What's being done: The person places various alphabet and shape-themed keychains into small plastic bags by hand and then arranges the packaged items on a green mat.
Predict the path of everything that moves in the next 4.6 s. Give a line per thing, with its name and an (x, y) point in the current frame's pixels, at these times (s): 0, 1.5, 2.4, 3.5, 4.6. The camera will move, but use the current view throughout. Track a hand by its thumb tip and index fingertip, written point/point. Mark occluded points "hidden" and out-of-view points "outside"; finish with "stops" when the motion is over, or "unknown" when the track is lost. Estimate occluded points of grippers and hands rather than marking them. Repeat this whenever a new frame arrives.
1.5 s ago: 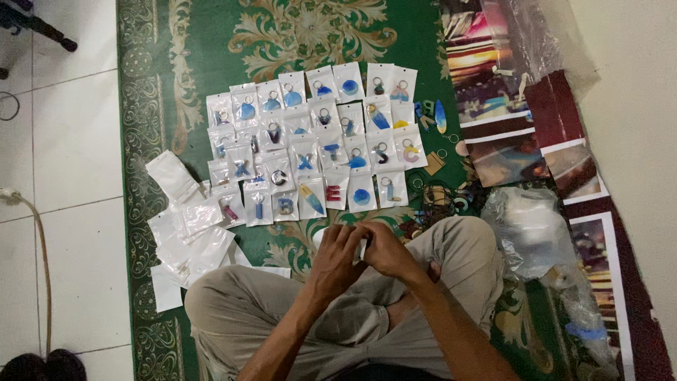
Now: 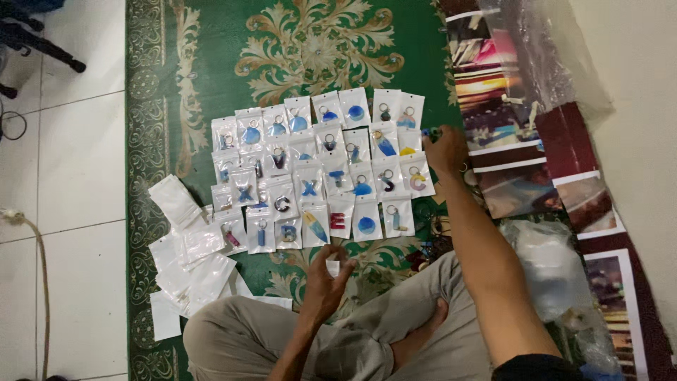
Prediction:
green resin letter R: (434, 133) (326, 270) (320, 287) (315, 290) (324, 280)
small white plastic zip bag: (333, 268) (328, 309) (306, 287) (300, 288) (319, 311)
left hand: (353, 259)/(348, 258) (328, 259)/(332, 262) (320, 269)/(326, 254) (321, 273)/(322, 251) (321, 265)/(331, 271)
right hand: (423, 136)/(441, 129) (348, 276)/(345, 263) (343, 280)/(336, 270) (339, 290)/(332, 262) (343, 283)/(341, 253)

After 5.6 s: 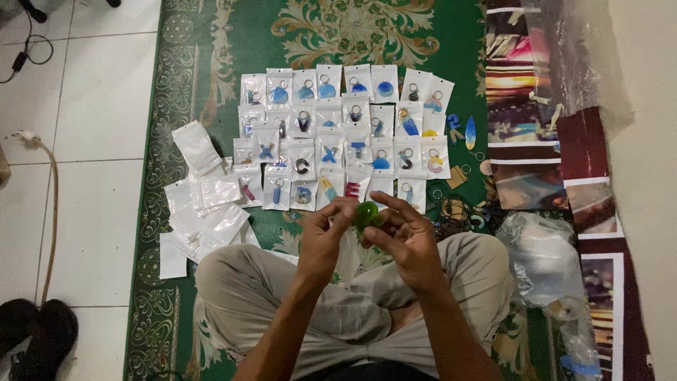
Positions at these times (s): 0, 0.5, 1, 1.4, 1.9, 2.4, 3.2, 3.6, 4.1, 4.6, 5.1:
green resin letter R: (366, 216) (368, 213) (366, 211) (359, 214) (373, 205) (344, 218) (340, 229) (336, 232) (359, 203) (355, 215) (348, 245)
small white plastic zip bag: (348, 252) (339, 229) (338, 227) (346, 225) (338, 230) (330, 266) (327, 264) (327, 259) (348, 222) (349, 226) (354, 234)
left hand: (351, 202)/(362, 206) (358, 211)/(362, 218) (365, 219)/(358, 200) (362, 214)/(342, 181) (333, 255)/(339, 166) (291, 225)/(349, 170) (332, 235)/(359, 163) (323, 209)/(354, 164) (343, 223)/(357, 225) (349, 225)/(356, 233) (352, 232)/(362, 234)
right hand: (367, 232)/(373, 193) (378, 213)/(372, 204) (371, 220)/(374, 208) (373, 218)/(380, 223) (388, 207)/(389, 203) (354, 217)/(357, 210) (346, 226)/(341, 219) (338, 245)/(336, 218) (363, 211)/(368, 194) (360, 222)/(367, 212) (360, 237)/(352, 234)

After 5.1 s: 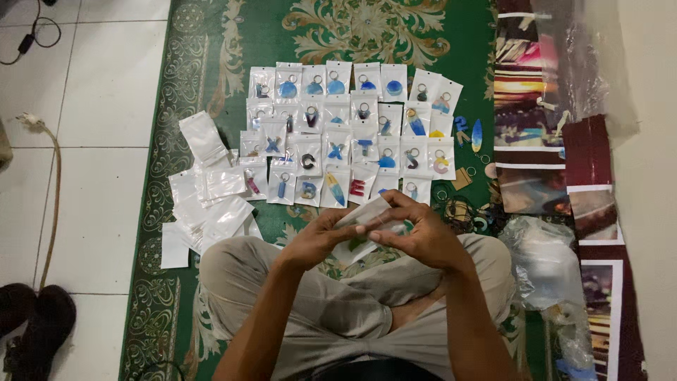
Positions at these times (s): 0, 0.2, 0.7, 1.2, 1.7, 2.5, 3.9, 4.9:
green resin letter R: (357, 240) (355, 244) (363, 232) (365, 238) (365, 236) (351, 242) (286, 197) (288, 97)
small white plastic zip bag: (363, 230) (361, 233) (368, 222) (367, 227) (367, 225) (353, 232) (282, 186) (289, 92)
left hand: (361, 228)/(370, 230) (364, 226)/(378, 218) (363, 216)/(374, 206) (354, 198)/(372, 203) (349, 199)/(367, 204) (349, 207)/(357, 215) (281, 171)/(283, 167) (281, 201)/(273, 189)
right hand: (369, 232)/(362, 229) (377, 241)/(372, 236) (381, 204)/(391, 184) (386, 200)/(386, 199) (392, 198)/(393, 209) (357, 209)/(366, 221) (297, 147)/(298, 171) (300, 84)/(301, 90)

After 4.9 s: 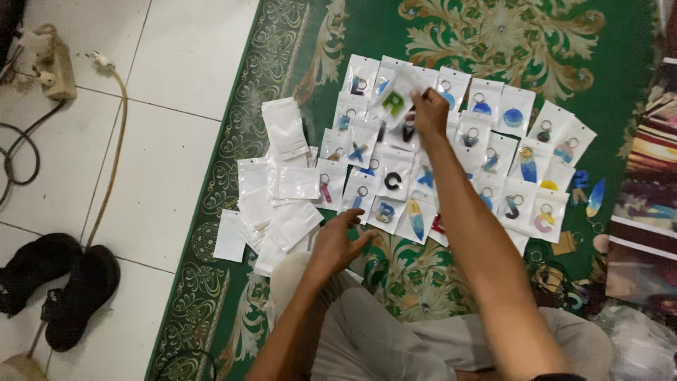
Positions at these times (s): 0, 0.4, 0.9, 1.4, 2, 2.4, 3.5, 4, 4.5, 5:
green resin letter R: (394, 103) (384, 95) (373, 110) stops
small white plastic zip bag: (398, 97) (387, 88) (374, 103) stops
small white plastic zip bag: (298, 183) (298, 183) (298, 183) (298, 183) (294, 186) (291, 184) (408, 258) (514, 304) (505, 308) (519, 272)
left hand: (374, 235)/(363, 214) (380, 236)/(372, 215) (385, 242)/(379, 219) (370, 227)/(366, 207) (283, 199)/(266, 178) (279, 194)/(267, 183) (416, 238)/(405, 224) (535, 284)/(524, 270) (542, 313)/(540, 274) (573, 317)/(551, 294)
right hand: (412, 90)/(412, 98) (403, 83)/(400, 82) (392, 99)/(390, 96) (355, 118)/(360, 105) (301, 188)/(319, 179) (297, 196)/(307, 170) (459, 235)/(449, 228) (561, 296)/(562, 274) (536, 306)/(532, 303) (531, 286)/(532, 298)

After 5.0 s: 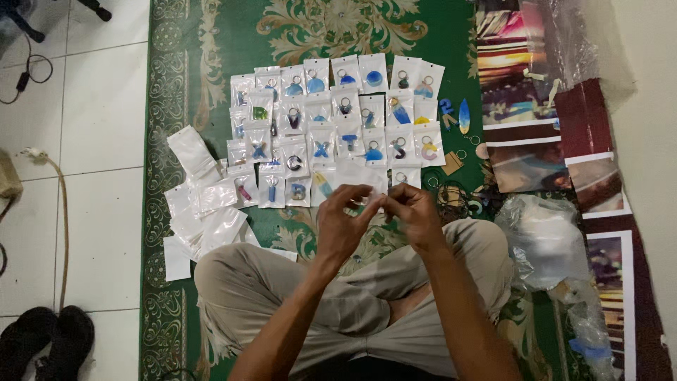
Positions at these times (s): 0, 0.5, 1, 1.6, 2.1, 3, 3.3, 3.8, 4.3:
small white plastic zip bag: (362, 187) (365, 209) (367, 211) (372, 212) (374, 210) (373, 199) (371, 200) (383, 211) (410, 201)
left hand: (384, 199)/(371, 191) (363, 205)/(365, 212) (360, 212)/(360, 214) (369, 205)/(370, 204) (382, 207)/(345, 191) (371, 177)/(349, 192) (362, 171)/(354, 194) (390, 230)/(383, 187) (402, 220)/(409, 182)
right hand: (379, 196)/(384, 205) (367, 207)/(371, 214) (372, 214)/(372, 207) (374, 208)/(371, 204) (371, 213)/(374, 203) (375, 217)/(380, 199) (377, 204)/(378, 205) (389, 200)/(390, 212) (405, 202)/(407, 215)

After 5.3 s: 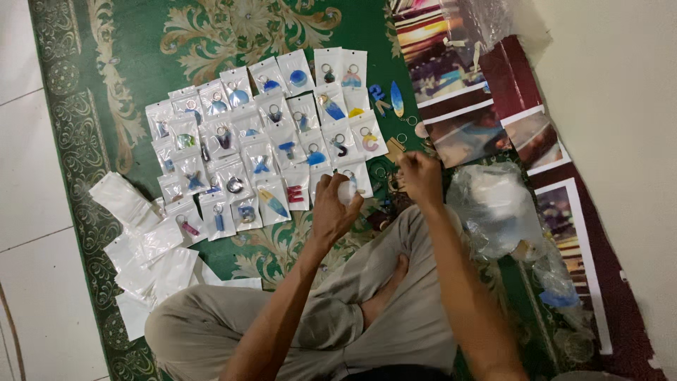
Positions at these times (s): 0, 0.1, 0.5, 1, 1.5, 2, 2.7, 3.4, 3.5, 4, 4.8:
small white plastic zip bag: (347, 192) (348, 188) (343, 164) (324, 169) (273, 202) (259, 260) (220, 253) (222, 259) (223, 260) (225, 254) (211, 263)
blue and gold resin letter: (382, 107) (382, 107) (382, 107) (375, 111) (312, 182) (275, 215) (262, 235) (262, 235) (261, 231) (257, 225) (257, 236)
left hand: (356, 196)/(348, 184) (359, 189)/(350, 178) (348, 168)/(349, 149) (342, 148)/(333, 136) (294, 179)/(302, 179) (255, 212)/(264, 217) (238, 229)/(249, 232) (239, 239)/(251, 235) (244, 242)/(253, 231) (244, 235)/(253, 229) (245, 249)/(241, 238)
right hand: (400, 157)/(396, 164) (397, 141)/(397, 146) (385, 113)/(395, 100) (378, 111)/(374, 113) (320, 169)/(308, 175) (287, 202)/(270, 202) (271, 222)/(260, 219) (281, 232)/(282, 241) (282, 230)/(284, 238) (270, 227)/(281, 244) (279, 230)/(280, 233)

